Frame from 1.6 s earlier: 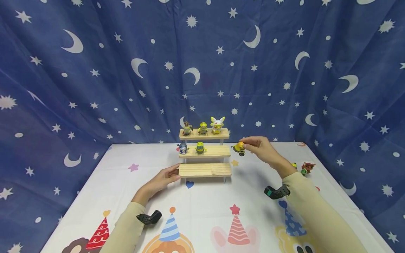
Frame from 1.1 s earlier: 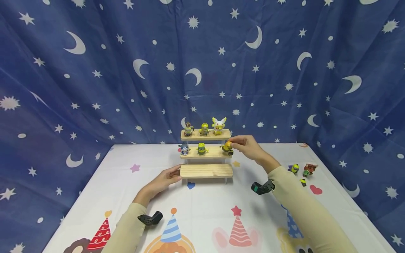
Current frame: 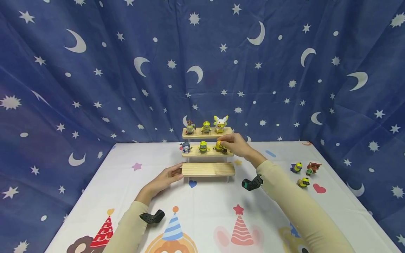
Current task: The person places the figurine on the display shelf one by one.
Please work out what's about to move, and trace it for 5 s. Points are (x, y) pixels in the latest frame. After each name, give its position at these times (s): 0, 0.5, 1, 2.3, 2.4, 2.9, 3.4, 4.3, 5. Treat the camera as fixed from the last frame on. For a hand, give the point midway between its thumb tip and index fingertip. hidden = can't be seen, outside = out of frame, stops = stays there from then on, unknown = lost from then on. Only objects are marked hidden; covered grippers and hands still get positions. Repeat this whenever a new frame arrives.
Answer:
right hand: (217, 141) (216, 142) (216, 141) (217, 143) (217, 143) (229, 138) (254, 146) (302, 145) (316, 159)

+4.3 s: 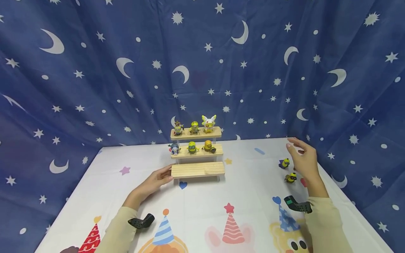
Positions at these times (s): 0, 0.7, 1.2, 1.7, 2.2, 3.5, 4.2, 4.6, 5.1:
fox figurine in green shirt: (298, 164) (298, 164) (299, 165) (300, 165) (300, 151) (258, 155) (245, 163) (231, 164) (204, 165)
right hand: (288, 141) (302, 154) (299, 161) (301, 160) (304, 145) (261, 148) (245, 155) (229, 157) (203, 159)

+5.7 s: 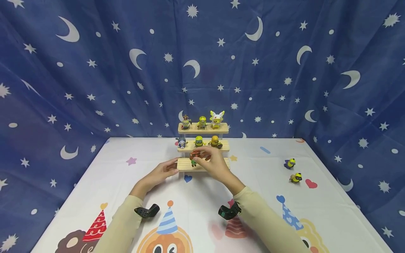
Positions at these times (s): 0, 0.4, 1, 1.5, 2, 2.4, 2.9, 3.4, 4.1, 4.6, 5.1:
fox figurine in green shirt: (194, 160) (187, 159) (182, 159) stops
right hand: (192, 154) (184, 153) (180, 152) (179, 153) (178, 153) (178, 154) (177, 154) (178, 154) (179, 151) (180, 149) (193, 146)

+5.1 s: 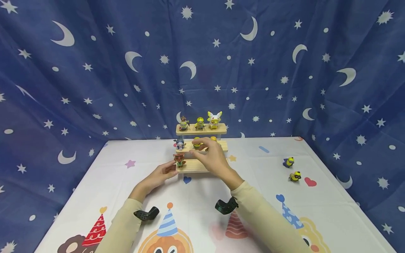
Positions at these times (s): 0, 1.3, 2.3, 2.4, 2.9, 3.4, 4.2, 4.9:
yellow and blue figurine: (289, 162) (289, 162) (289, 162) (289, 162) (289, 162) (289, 162) (286, 158) (269, 149)
right hand: (191, 147) (264, 139) (290, 148) (290, 149) (291, 158) (290, 161) (289, 155) (271, 148)

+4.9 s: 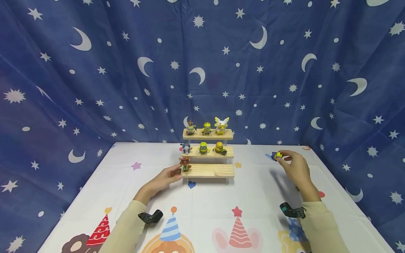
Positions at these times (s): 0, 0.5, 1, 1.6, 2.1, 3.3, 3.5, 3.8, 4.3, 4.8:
yellow and blue figurine: (277, 156) (260, 157) (242, 160) (221, 163) (206, 163) (200, 166) stops
right hand: (278, 155) (262, 156) (243, 158) (222, 159) (206, 160) (199, 163) stops

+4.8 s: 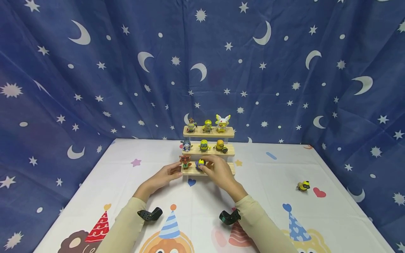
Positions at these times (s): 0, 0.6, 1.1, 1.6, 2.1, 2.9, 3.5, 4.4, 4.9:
right hand: (199, 162) (204, 160) (210, 154) (222, 146) (234, 143) (274, 149) (295, 159) (301, 181) (301, 180)

